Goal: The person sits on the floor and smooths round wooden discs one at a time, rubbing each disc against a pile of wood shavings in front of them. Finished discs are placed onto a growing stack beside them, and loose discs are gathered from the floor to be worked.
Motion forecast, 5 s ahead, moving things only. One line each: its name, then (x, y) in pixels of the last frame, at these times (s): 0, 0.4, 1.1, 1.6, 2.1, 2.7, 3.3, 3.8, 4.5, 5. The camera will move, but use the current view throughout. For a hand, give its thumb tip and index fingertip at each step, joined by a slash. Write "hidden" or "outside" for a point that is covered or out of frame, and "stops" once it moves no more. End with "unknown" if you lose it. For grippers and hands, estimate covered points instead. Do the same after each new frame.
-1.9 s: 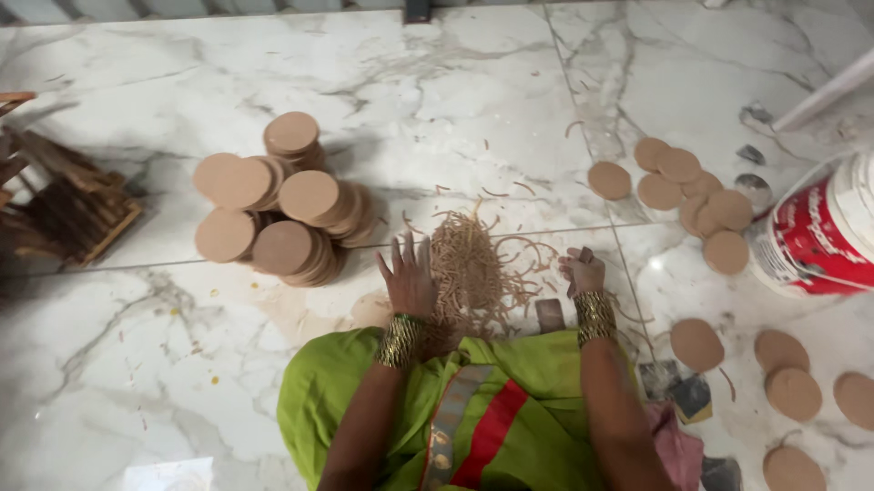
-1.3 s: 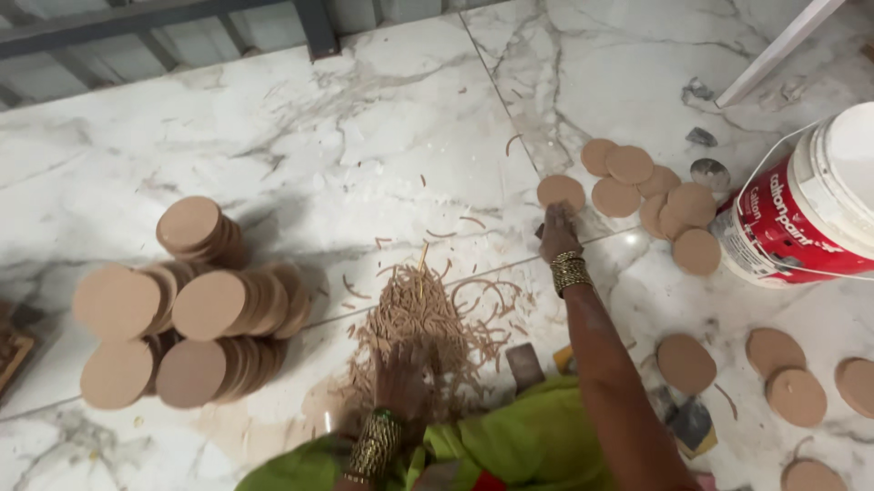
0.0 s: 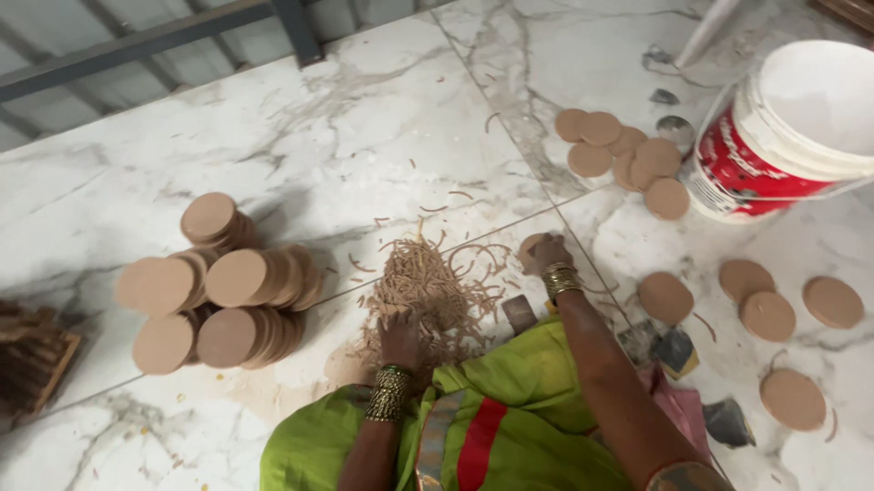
round wooden disc: (537, 252) (447, 303) (395, 301) (407, 303) (404, 309) (410, 309) (411, 306) (391, 301) (412, 313) (394, 310)
dark brown sandpaper piece: hidden (472, 290) (408, 293) (418, 279) (442, 291) (452, 283) (426, 275) (401, 290) (409, 291) (414, 291)
left hand: (433, 334)/(422, 303) (424, 279)/(427, 274) (373, 290)/(394, 281) (378, 279)/(402, 280) (376, 274)/(401, 275) (359, 282)/(391, 289) (363, 283)/(396, 284) (369, 284)/(405, 285) (371, 284)/(399, 288) (357, 294)/(387, 283)
right hand: (512, 276)/(543, 227) (454, 299)/(445, 269) (383, 291)/(406, 269) (397, 273)/(403, 277) (415, 265)/(413, 270) (440, 236)/(424, 267) (414, 299)/(410, 261) (381, 301)/(399, 270) (389, 287)/(401, 276) (400, 288)/(408, 279)

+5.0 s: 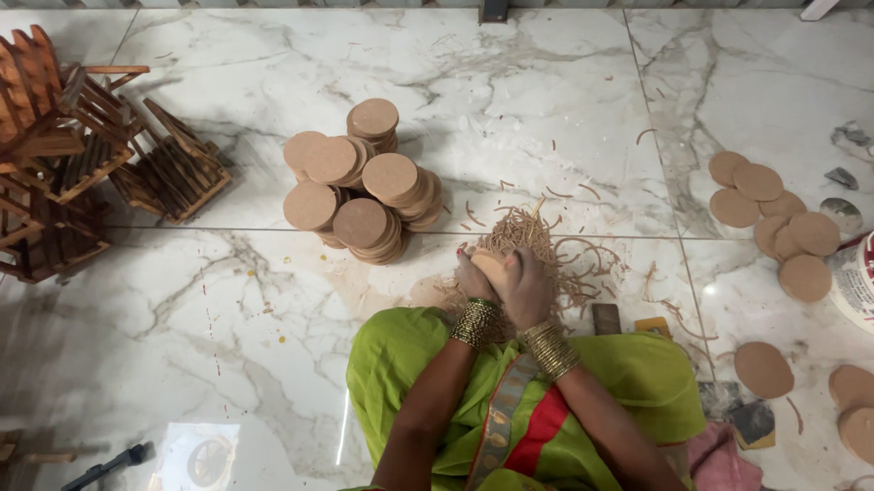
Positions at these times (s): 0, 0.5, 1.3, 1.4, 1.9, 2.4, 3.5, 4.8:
round wooden disc: (490, 269) (497, 262) (507, 251) (494, 258) (508, 268) (513, 281) (494, 267) (482, 260)
dark brown sandpaper piece: (515, 261) (500, 251) (539, 257) (521, 268) (535, 259) hidden (521, 267) hidden
left hand: (454, 243)/(484, 246) (493, 238)/(507, 246) (461, 233)/(486, 234) (457, 238)/(486, 238) (471, 233)/(488, 245) (476, 237)/(497, 253) (451, 237)/(479, 248) (455, 234)/(483, 247)
right hand: (506, 251)/(511, 248) (493, 249)/(509, 248) (515, 265)/(527, 250) (509, 272)/(521, 256) (528, 257)/(531, 247) (501, 241)/(496, 255) (504, 265)/(516, 253) (479, 269)/(490, 240)

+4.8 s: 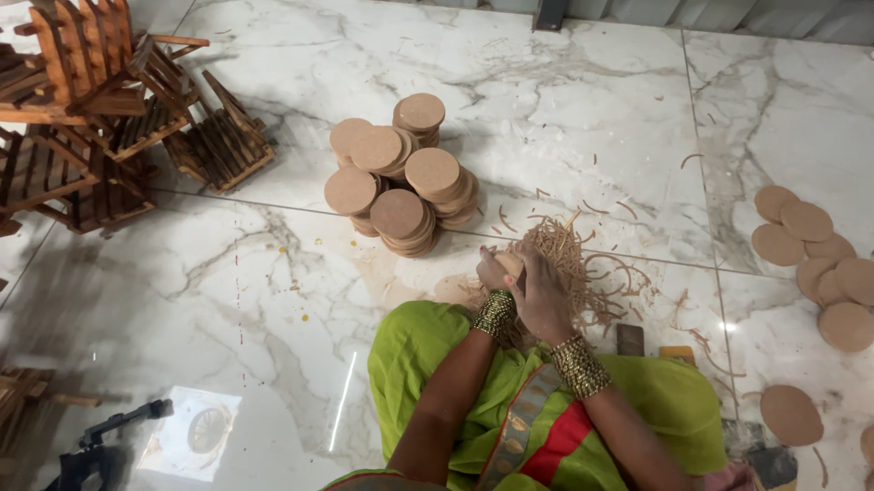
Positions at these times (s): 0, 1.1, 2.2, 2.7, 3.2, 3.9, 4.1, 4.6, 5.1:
round wooden disc: (508, 266) hidden (511, 253) (511, 256) (506, 260) (398, 207) (383, 210) (403, 208) (403, 208)
dark brown sandpaper piece: hidden hidden hidden hidden (597, 265) (776, 388) (790, 377) (838, 305) (818, 269)
left hand: (484, 237)/(511, 254) (517, 239)/(527, 229) (495, 227)/(516, 236) (500, 228)/(524, 241) (481, 226)/(512, 230) (427, 205)/(374, 165) (412, 209)/(354, 176) (480, 228)/(466, 185) (756, 279)/(794, 236)
right hand: (506, 274)/(520, 247) (503, 279)/(503, 244) (534, 295)/(524, 268) (525, 277)/(520, 252) (594, 253)/(601, 269) (750, 373)/(760, 373) (764, 368)/(777, 363) (835, 286)/(860, 272) (803, 263)/(818, 248)

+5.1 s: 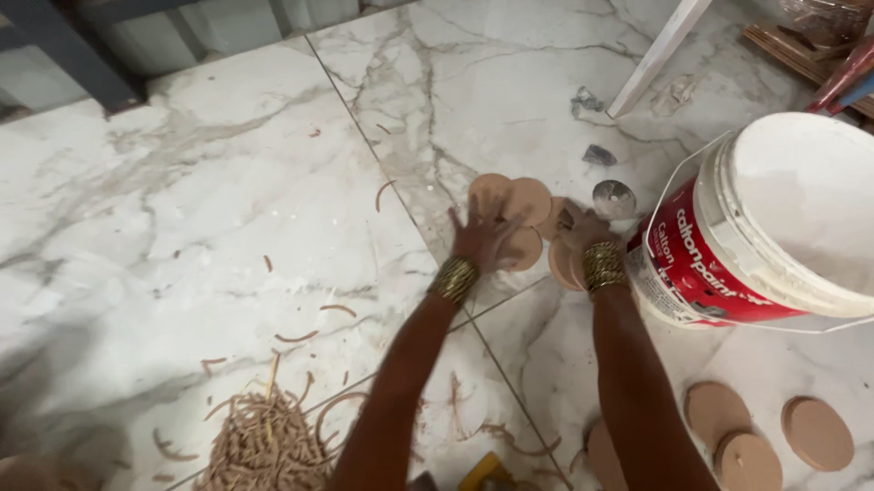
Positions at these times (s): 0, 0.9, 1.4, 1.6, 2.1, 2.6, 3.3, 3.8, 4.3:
round wooden disc: (489, 192) (489, 192) (491, 197) (475, 233) (435, 319) (382, 329) outside outside (191, 485)
round wooden disc: (526, 202) (476, 314) (474, 337) stops
round wooden disc: (516, 248) (472, 371) hidden hidden hidden hidden hidden hidden hidden
round wooden disc: (559, 217) (513, 312) stops
round wooden disc: (565, 263) (517, 398) stops
round wooden disc: (584, 266) (556, 426) (532, 355) stops
round wooden disc: (595, 254) (574, 357) (559, 429) stops
round wooden disc: (616, 311) (629, 337) stops
dark brown sandpaper piece: (567, 218) (543, 289) (503, 234) (488, 214) (447, 288) (436, 287) (203, 447) (232, 431) (234, 437)
left hand: (525, 266)/(528, 206) (497, 381)/(489, 319) (500, 400)/(488, 341) (504, 396)/(493, 336) (477, 378)/(454, 328) (380, 330)/(399, 329) (130, 459)/(211, 450) (187, 445)/(241, 426) (175, 418)/(236, 389)
right hand: (553, 221)/(556, 195) (520, 285)/(531, 270) (468, 195)/(474, 162) (471, 224)/(480, 192) (435, 310)/(445, 269) (390, 301)/(410, 265) (169, 487)/(219, 428) (194, 455)/(244, 420) (211, 452)/(230, 416)

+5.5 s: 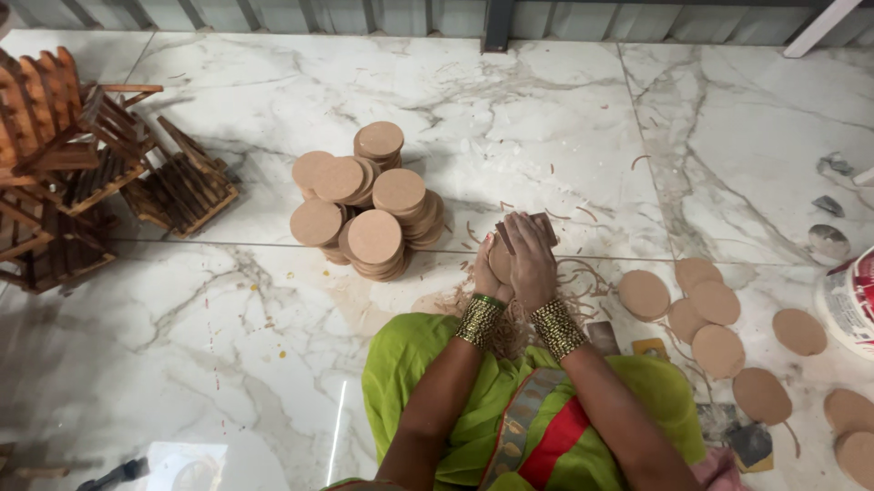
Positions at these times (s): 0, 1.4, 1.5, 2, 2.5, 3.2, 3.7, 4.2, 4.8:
round wooden disc: (503, 259) (393, 183) (396, 187) (385, 187) stops
round wooden disc: (643, 293) (643, 293) (643, 293) (635, 299) (627, 298) (531, 260) (505, 277) (504, 273) (499, 269)
dark brown sandpaper piece: (530, 230) (670, 272) (683, 277) (650, 294) (646, 285) (589, 258) (561, 259) (535, 260) (525, 263)
left hand: (489, 231)/(513, 222) (420, 186)/(393, 152) (419, 189)/(396, 158) (476, 247)/(464, 210) (548, 304)/(539, 274) (519, 240)/(513, 238) (497, 251)/(505, 257) (455, 241)/(486, 255) (479, 237)/(508, 248)
right hand: (514, 242)/(509, 214) (665, 256)/(666, 250) (672, 258)/(674, 257) (614, 294)/(651, 278) (634, 284)/(648, 270) (557, 263)/(577, 232) (505, 248)/(509, 252) (530, 248)/(529, 240) (519, 262)/(522, 241)

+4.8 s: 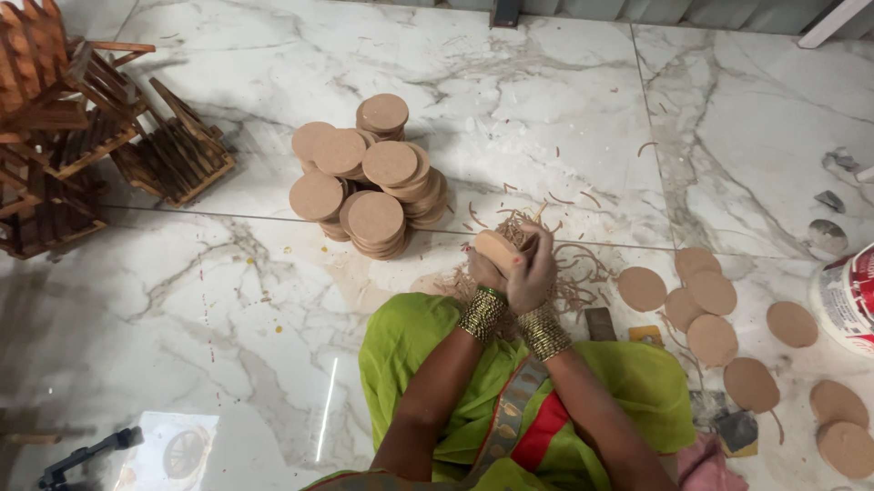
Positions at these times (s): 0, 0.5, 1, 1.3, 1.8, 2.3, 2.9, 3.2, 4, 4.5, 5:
round wooden disc: (500, 252) (502, 241) (504, 233) (513, 240) (528, 262) (533, 241) (519, 267) (530, 269) (505, 242) (462, 190) (386, 216)
dark brown sandpaper piece: (529, 247) (522, 237) (542, 249) (551, 212) (553, 248) (556, 262) (536, 239) (545, 236) (584, 274) (590, 290) (607, 289)
left hand: (481, 219)/(511, 231) (477, 212)/(499, 223) (481, 219)/(492, 226) (493, 216)/(488, 220) (490, 222)/(508, 227) (496, 223)/(497, 223) (490, 228)/(509, 231) (502, 226)/(513, 239) (483, 224)/(492, 223) (463, 208)/(440, 193) (401, 217)/(397, 210)
right hand: (523, 245)/(526, 224) (510, 239)/(524, 220) (525, 242)/(548, 232) (524, 213)/(548, 188) (538, 211)/(520, 224) (536, 239)/(558, 238) (527, 224)/(520, 229) (539, 220)/(531, 223) (605, 234)/(566, 239) (607, 250)/(572, 258) (636, 254)/(597, 254)

